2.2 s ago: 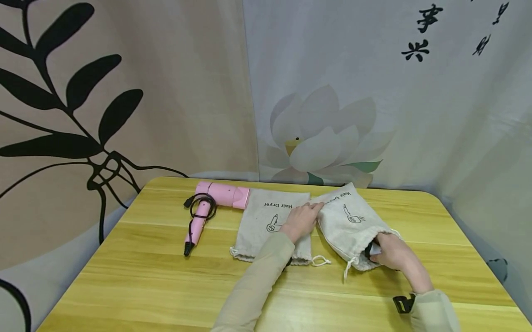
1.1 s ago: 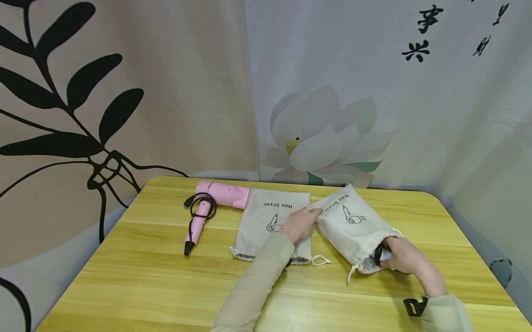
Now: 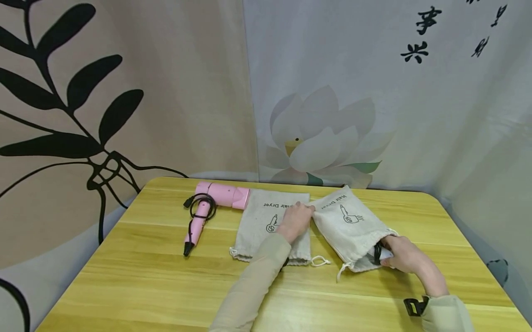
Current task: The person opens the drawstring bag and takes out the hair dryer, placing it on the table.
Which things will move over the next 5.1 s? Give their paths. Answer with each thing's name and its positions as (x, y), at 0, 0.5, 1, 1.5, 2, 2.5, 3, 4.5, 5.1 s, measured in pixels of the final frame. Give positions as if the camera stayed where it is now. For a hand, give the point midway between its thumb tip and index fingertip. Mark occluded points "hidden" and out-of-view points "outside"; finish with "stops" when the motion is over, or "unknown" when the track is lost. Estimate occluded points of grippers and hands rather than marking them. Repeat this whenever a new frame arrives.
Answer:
white hair dryer with black cord: (382, 253) (380, 253) (372, 250) (370, 249) (372, 250) (374, 252) (376, 255) (379, 260) (380, 261)
left hand: (304, 214) (305, 214) (317, 211) (316, 213) (316, 214) (318, 217) (319, 219) (321, 222) unknown
right hand: (373, 250) (371, 251) (363, 249) (367, 250) (367, 249) (369, 251) (374, 254) (381, 261) (382, 263)

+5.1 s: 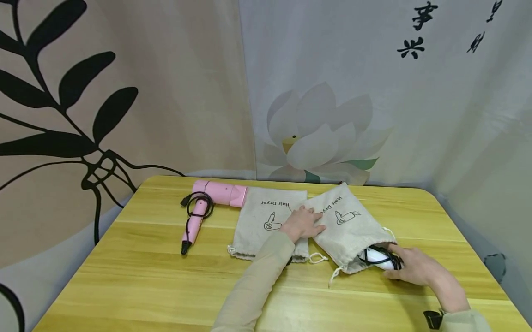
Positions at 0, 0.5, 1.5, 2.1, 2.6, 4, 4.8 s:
white hair dryer with black cord: (377, 257) (377, 257) (373, 252) (368, 248) (368, 248) (370, 260) (384, 272)
right hand: (380, 259) (379, 259) (377, 255) (375, 253) (378, 255) (396, 273) (418, 282)

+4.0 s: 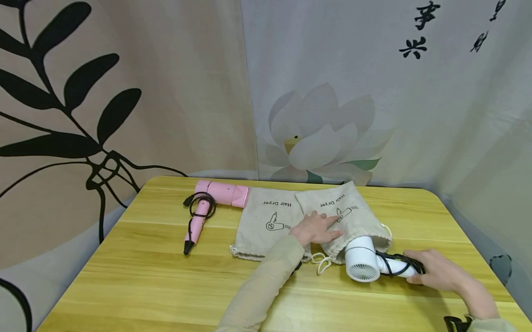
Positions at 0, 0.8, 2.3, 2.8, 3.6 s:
white hair dryer with black cord: (372, 261) (386, 273) (382, 223) (393, 210) (406, 213)
left hand: (336, 224) (340, 224) (339, 243) (338, 245) unknown
right hand: (399, 273) (421, 283) (409, 251) (406, 241) (408, 240)

